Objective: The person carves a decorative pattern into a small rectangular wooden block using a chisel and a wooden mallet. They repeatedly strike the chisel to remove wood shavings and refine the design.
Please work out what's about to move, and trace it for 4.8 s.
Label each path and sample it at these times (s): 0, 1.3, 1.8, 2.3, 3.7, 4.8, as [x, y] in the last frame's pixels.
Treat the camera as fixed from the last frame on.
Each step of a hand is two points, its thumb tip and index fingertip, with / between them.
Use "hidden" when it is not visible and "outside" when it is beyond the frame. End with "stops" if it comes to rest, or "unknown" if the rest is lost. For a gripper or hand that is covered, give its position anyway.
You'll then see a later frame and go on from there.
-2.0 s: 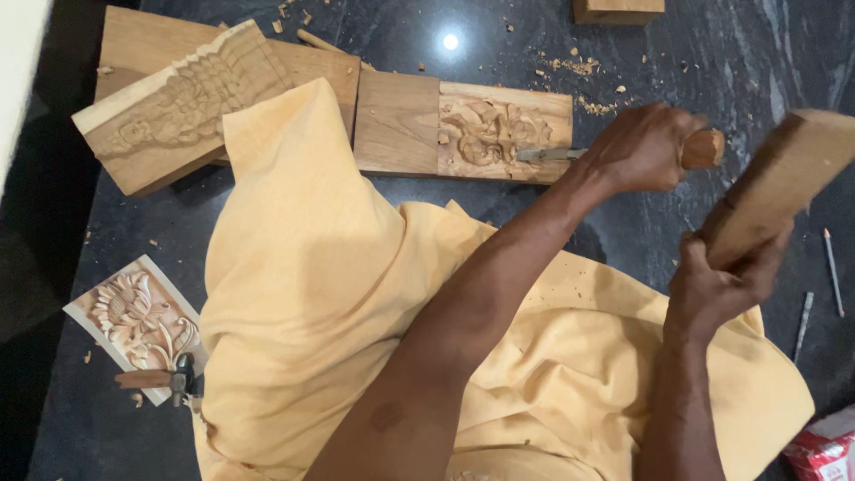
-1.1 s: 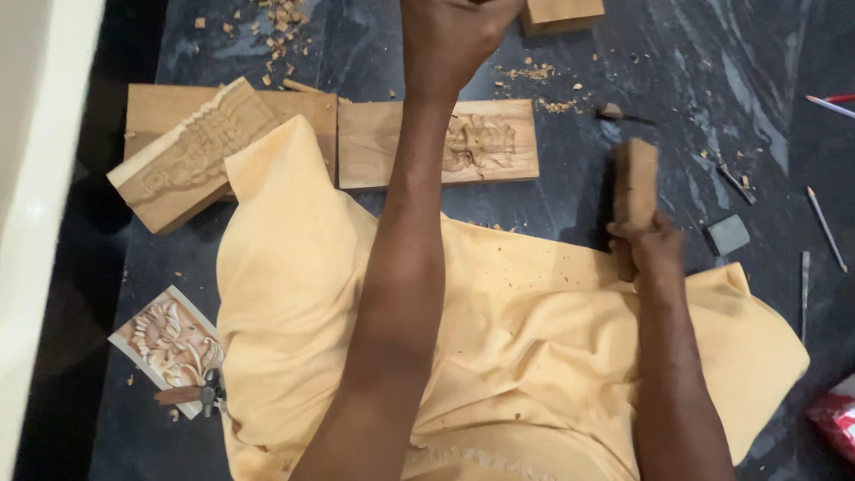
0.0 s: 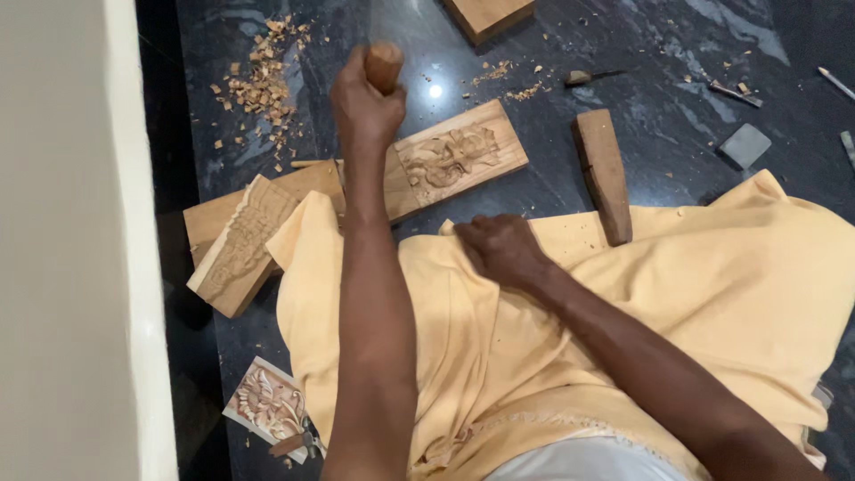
large chisel with light wooden handle: [379, 96] [386, 93] [393, 93] [557, 117] hidden [653, 119]
partly carved rectangular wooden block: [434, 163] [434, 163] [438, 179] stops
left hand: [402, 82]/[377, 47] [404, 48]/[391, 37] [415, 48]/[402, 43] [555, 87]/[534, 70] [338, 365]/[281, 367] [500, 185]/[473, 148]
right hand: [469, 236]/[465, 221] [590, 176]/[609, 139] [530, 191]/[526, 168] [541, 196]/[557, 154] [624, 175]/[620, 177] [638, 156]/[622, 157]

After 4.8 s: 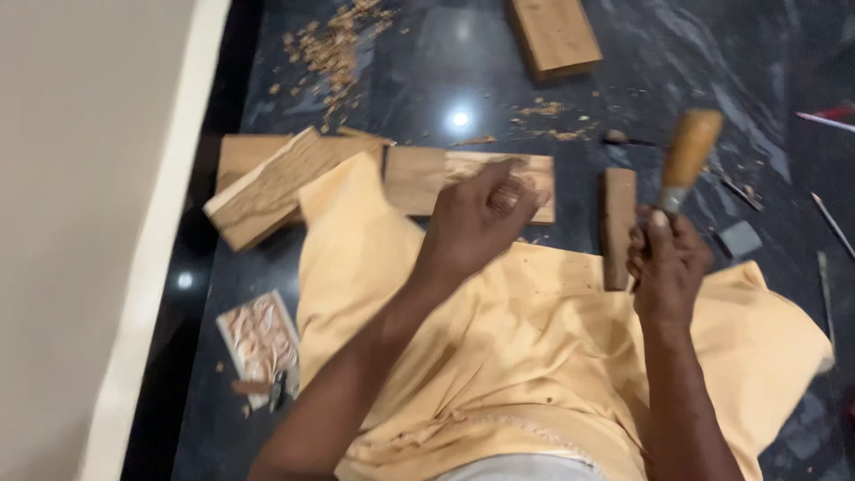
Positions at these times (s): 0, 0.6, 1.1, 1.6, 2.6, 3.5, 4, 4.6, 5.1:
wooden mallet: [617, 227] [617, 227] [612, 229] [618, 227] [617, 218] [631, 213] stops
large chisel with light wooden handle: [677, 187] [545, 108] [517, 124] [523, 133] [527, 108] [641, 176] [662, 201] stops
small chisel with dark handle: [628, 140] [628, 140] [628, 140] [628, 140] [628, 140] [628, 140] [628, 140] [618, 134] [563, 159]
left hand: [541, 198]/[522, 161] [563, 50]/[559, 75] [547, 75]/[535, 87] [558, 83]/[547, 93] [567, 65]/[557, 77] [576, 78]/[574, 69] [475, 84]/[479, 94] [494, 104]/[498, 107] [558, 169]/[561, 160]
right hand: [656, 216]/[642, 213] [617, 213]/[629, 194] [599, 263]/[628, 236] [610, 247]/[613, 245] [604, 250]/[628, 239] [638, 204]/[632, 204] [664, 221]/[670, 220] [610, 133]/[615, 124] [564, 166]/[551, 182]

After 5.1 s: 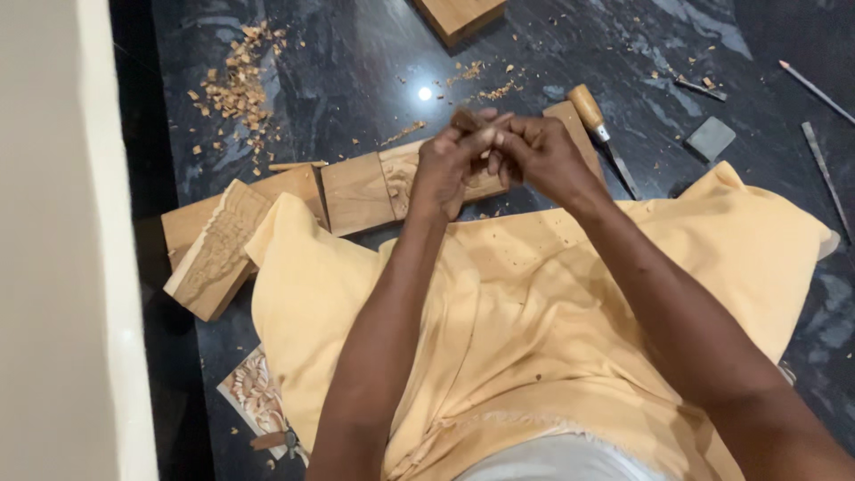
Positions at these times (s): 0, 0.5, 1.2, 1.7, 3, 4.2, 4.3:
wooden mallet: [574, 147] [574, 147] [577, 159] [575, 159] [580, 106] [484, 51] [518, 58]
small chisel with dark handle: [478, 130] [431, 141] [449, 144] [444, 146] stops
left hand: [492, 133]/[495, 121] [441, 137]/[433, 129] [462, 163]/[463, 159] stops
right hand: [496, 129]/[490, 150] [576, 158]/[582, 142] [576, 187]/[593, 170] [569, 195]/[593, 168] [568, 163]/[583, 120] [524, 97]/[518, 27] [543, 107]/[549, 31]

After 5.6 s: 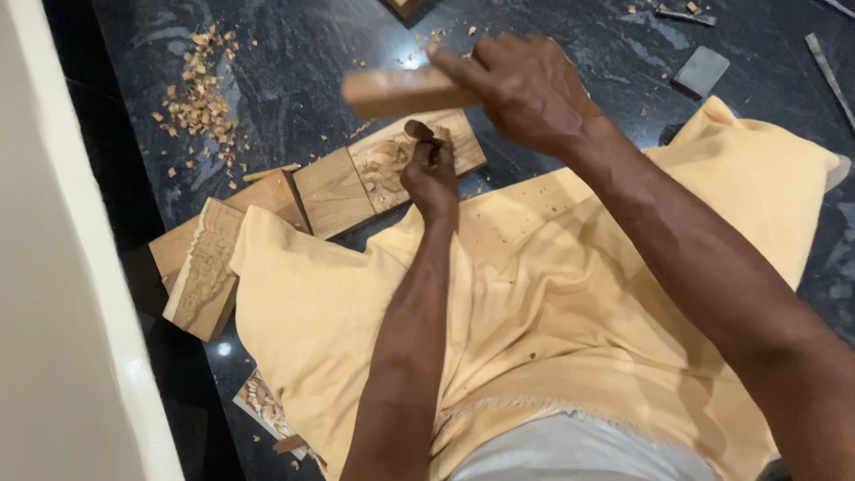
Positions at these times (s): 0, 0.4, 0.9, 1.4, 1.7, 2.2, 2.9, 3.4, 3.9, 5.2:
wooden mallet: [425, 91] [446, 77] [526, 69] [491, 59] [471, 64] [443, 46] [551, 52] [462, 74] [472, 79] [554, 109]
small chisel with dark handle: [427, 136] [430, 137] [407, 139] [410, 139] [419, 137] [432, 138] [420, 135] [438, 135] [424, 137] [411, 131]
right hand: [484, 82]/[437, 37] [504, 101]/[478, 43] [549, 130]/[564, 57] [518, 114]/[529, 33] [507, 115]/[511, 33] [501, 94]/[475, 41] [556, 117]/[588, 30] [529, 111]/[505, 47] [529, 118]/[507, 56] [576, 169]/[595, 94]

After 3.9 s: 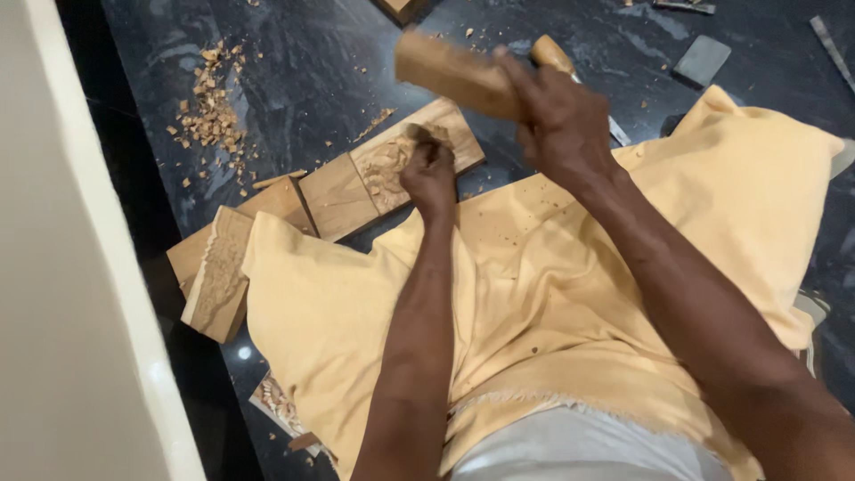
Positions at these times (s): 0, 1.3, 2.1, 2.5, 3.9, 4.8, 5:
wooden mallet: [468, 80] [551, 105] [551, 103] [550, 100] [483, 51] [460, 102] [538, 74]
small chisel with dark handle: [426, 139] [413, 133] [419, 130] [421, 128] [420, 133] [444, 135] [391, 135]
left hand: [440, 143]/[435, 137] [441, 142]/[437, 138] [443, 142]/[442, 138] [444, 143]/[443, 138] [444, 147]/[443, 141] [447, 148]/[448, 138] [422, 139]/[417, 132]
right hand: [527, 116]/[500, 56] [576, 164]/[592, 88] [575, 163]/[588, 90] [575, 162]/[588, 89] [504, 86]/[504, 23] [532, 116]/[497, 70] [555, 140]/[570, 66]

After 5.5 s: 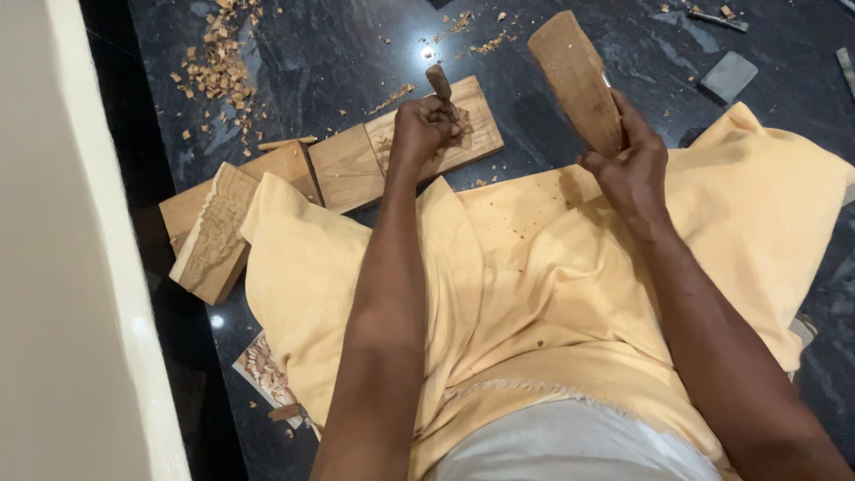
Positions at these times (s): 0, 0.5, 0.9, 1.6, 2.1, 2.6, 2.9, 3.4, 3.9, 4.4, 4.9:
wooden mallet: [580, 86] [573, 92] [576, 80] [582, 67] [577, 59] [554, 42] [568, 37] [585, 75] [580, 87] stops
small chisel with dark handle: [444, 94] [455, 95] [460, 95] [461, 94] [461, 94] [471, 95] [475, 98] [434, 90] [457, 94] [465, 88] [470, 89]
left hand: [455, 126]/[460, 116] [468, 126]/[469, 117] [468, 126]/[470, 120] [460, 128]/[469, 120] [460, 126]/[471, 121] [465, 127]/[473, 124] [464, 122]/[474, 121] [451, 116]/[453, 106] [466, 127]/[469, 116] [471, 121]/[474, 116] [467, 123]/[477, 115]
right hand: [582, 157]/[609, 89] [578, 161]/[604, 92] [579, 152]/[607, 80] [573, 134]/[612, 57] [564, 122]/[603, 41] [564, 82]/[562, 26] [570, 83]/[568, 35] [594, 146]/[623, 71] [588, 155]/[612, 84] stops

